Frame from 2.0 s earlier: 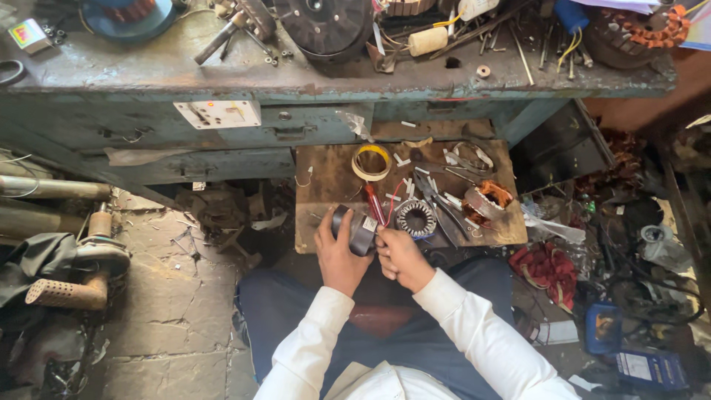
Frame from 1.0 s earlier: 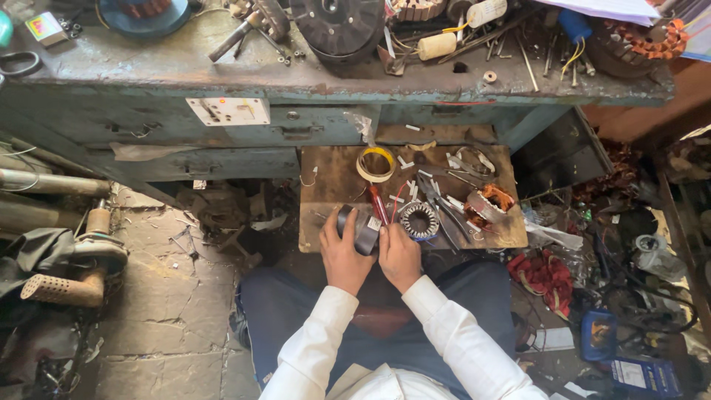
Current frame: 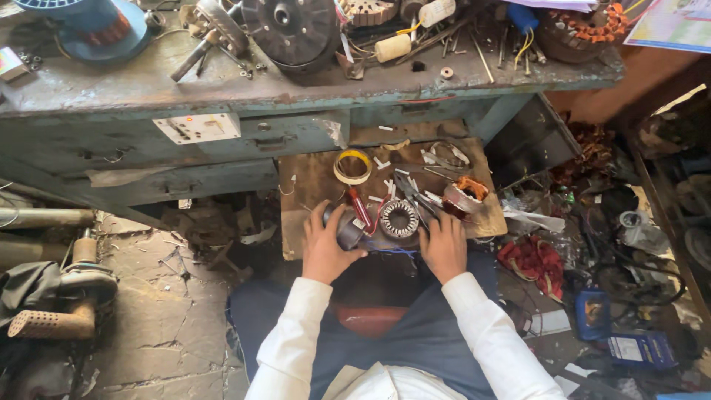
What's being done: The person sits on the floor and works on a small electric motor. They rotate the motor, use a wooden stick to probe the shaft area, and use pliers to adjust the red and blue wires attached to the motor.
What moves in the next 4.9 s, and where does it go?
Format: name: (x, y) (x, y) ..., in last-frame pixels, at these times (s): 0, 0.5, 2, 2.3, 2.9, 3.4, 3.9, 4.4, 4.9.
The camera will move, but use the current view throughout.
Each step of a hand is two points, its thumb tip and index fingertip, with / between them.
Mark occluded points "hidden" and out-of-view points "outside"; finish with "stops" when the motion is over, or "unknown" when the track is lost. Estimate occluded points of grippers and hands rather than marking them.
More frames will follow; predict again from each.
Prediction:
dark-handled metal pliers: (417, 200) (427, 211) (383, 249) (391, 260) stops
left hand: (361, 256)/(344, 207) (366, 235)/(343, 207) (356, 234)/(338, 203) (371, 238)/(354, 211) (366, 240)/(352, 213) stops
right hand: (422, 230)/(432, 222) (427, 231)/(435, 228) (405, 273)/(406, 270) (419, 296)/(412, 293) (419, 297)/(412, 295) (418, 293)/(412, 291) (423, 284)/(421, 275) (405, 289)/(404, 283) (409, 301)/(401, 301)

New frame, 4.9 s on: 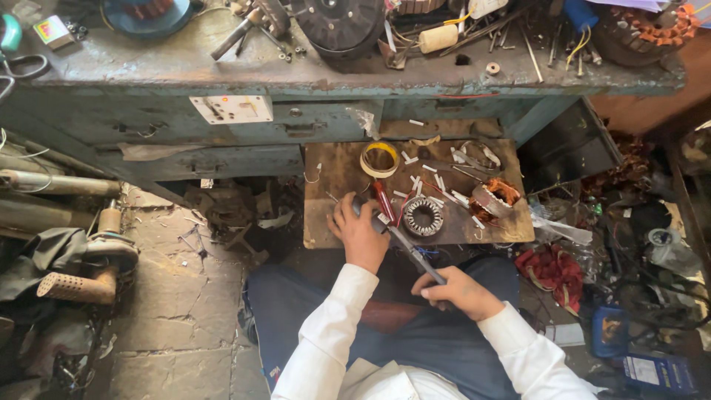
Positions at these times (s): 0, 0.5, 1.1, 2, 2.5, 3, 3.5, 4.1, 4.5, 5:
dark-handled metal pliers: (416, 254) (416, 251) (424, 252) (417, 250) (410, 253) (420, 248) (418, 243) (442, 248) (436, 242) (422, 248)
right hand: (427, 294)/(418, 294) (429, 293)/(420, 291) (428, 294)/(422, 292) (437, 273)/(439, 266) (423, 287)/(415, 277) (438, 285)/(424, 285) (439, 268)/(439, 264) (437, 278)/(432, 258) (431, 286)/(427, 275) (437, 280)/(433, 256)

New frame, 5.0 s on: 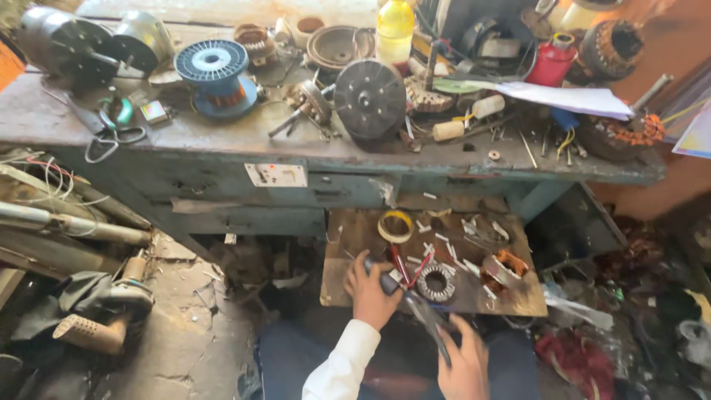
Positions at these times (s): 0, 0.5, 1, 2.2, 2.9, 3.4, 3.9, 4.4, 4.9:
left hand: (403, 290)/(391, 266) (393, 290)/(384, 269) (398, 292)/(386, 273) (395, 295)/(386, 276) (392, 291)/(386, 270) (396, 292)/(387, 274) (395, 295)/(387, 273) (387, 293)/(386, 271) (386, 291)/(386, 272)
right hand: (443, 354)/(439, 327) (446, 346)/(438, 316) (442, 349)/(436, 321) (448, 346)/(446, 328) (431, 355)/(422, 350) (450, 347)/(449, 338) (433, 355)/(430, 348) (439, 362)/(436, 364) (434, 361)/(423, 353)

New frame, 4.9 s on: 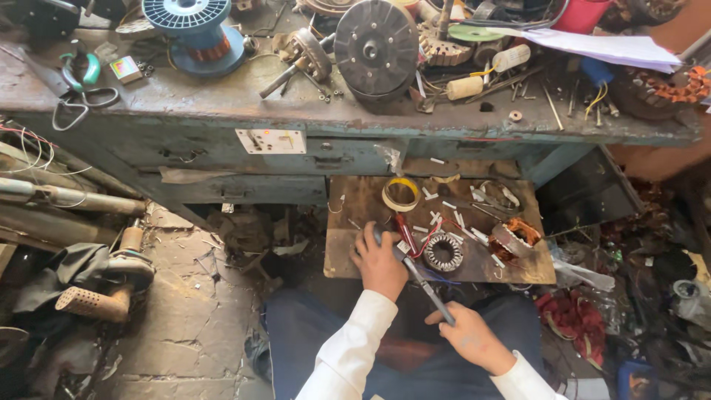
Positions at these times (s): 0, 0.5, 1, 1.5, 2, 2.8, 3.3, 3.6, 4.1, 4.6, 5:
dark-handled metal pliers: (429, 290) (424, 291) (442, 275) (433, 280) (436, 291) (435, 287) (433, 283) (434, 284) (433, 282) (433, 281) (437, 289)
left hand: (395, 258)/(395, 239) (395, 258)/(392, 239) (409, 252)/(382, 225) (402, 257)/(391, 239) (400, 263)/(399, 244) (399, 262)/(396, 244) (403, 259)/(395, 244) (405, 257)/(395, 244) (400, 260)/(395, 245) (397, 262)/(393, 245) (408, 266)/(394, 245)
right hand: (443, 328)/(432, 319) (442, 330)/(440, 312) (459, 313)/(453, 284) (454, 305)/(446, 288) (458, 329)/(445, 326) (454, 333)/(445, 330) (455, 308)/(449, 286) (455, 314)/(445, 305) (459, 309)/(457, 299) (452, 312)/(452, 301) (456, 328)/(442, 313)

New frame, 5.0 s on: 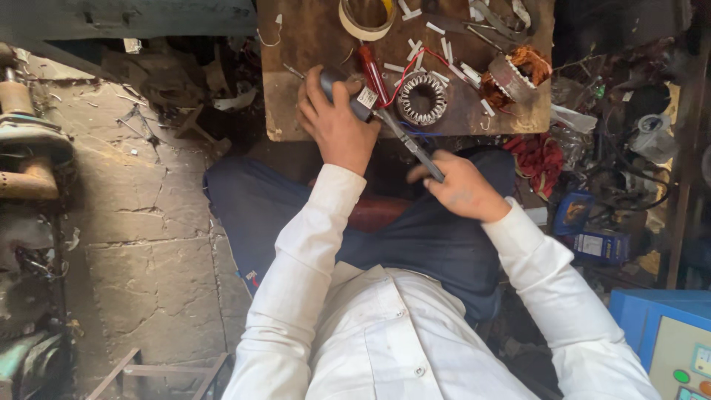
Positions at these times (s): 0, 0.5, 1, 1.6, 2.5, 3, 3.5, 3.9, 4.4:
left hand: (374, 118)/(354, 88) (366, 109)/(355, 87) (371, 110)/(354, 90) (366, 111)/(356, 89) stops
right hand: (429, 187)/(413, 172) (436, 170)/(428, 151) (436, 163)/(434, 144) (430, 168)/(429, 150) (431, 169)/(430, 146) (430, 189)/(417, 187) (431, 182)/(423, 174) (439, 163)/(436, 148) (433, 174)/(429, 159)

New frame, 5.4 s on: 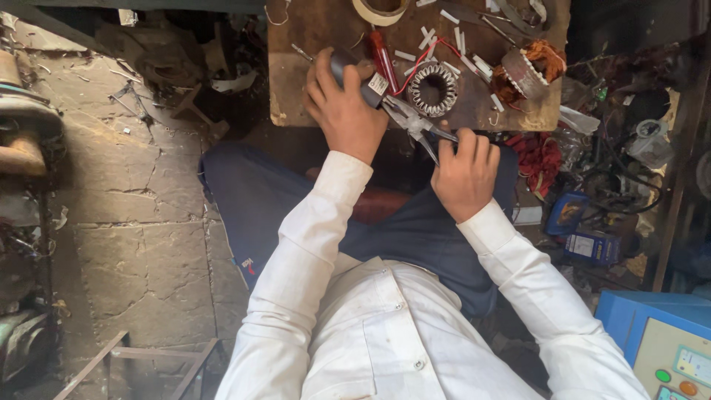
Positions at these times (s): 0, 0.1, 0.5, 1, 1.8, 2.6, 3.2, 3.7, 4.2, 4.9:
small black electric motor with red and blue wires: (359, 80) (360, 81) (360, 79) (359, 80) (359, 78) (365, 78) (365, 78) (366, 79) (369, 88) (347, 108)
dark-handled metal pliers: (417, 124) (417, 127) (418, 127) (418, 123) (417, 127) (424, 128) (421, 124) (423, 124) (424, 138) (417, 146)
left hand: (371, 98)/(364, 75) (372, 97)/(364, 76) (370, 97)/(364, 75) (376, 95)/(366, 75) (371, 97)/(367, 73) (376, 100)/(374, 73) (379, 99)/(374, 70) (382, 105)/(375, 74) (383, 104)/(372, 78) (305, 67)/(304, 55)
right hand: (444, 153)/(445, 133) (443, 156)/(444, 131) (441, 170)/(433, 167) (446, 155)/(448, 144) (442, 164)/(443, 155) (438, 171)/(443, 169) (444, 161)/(450, 156) (442, 166)/(450, 161) (438, 176)/(439, 166) (432, 181)/(435, 170)

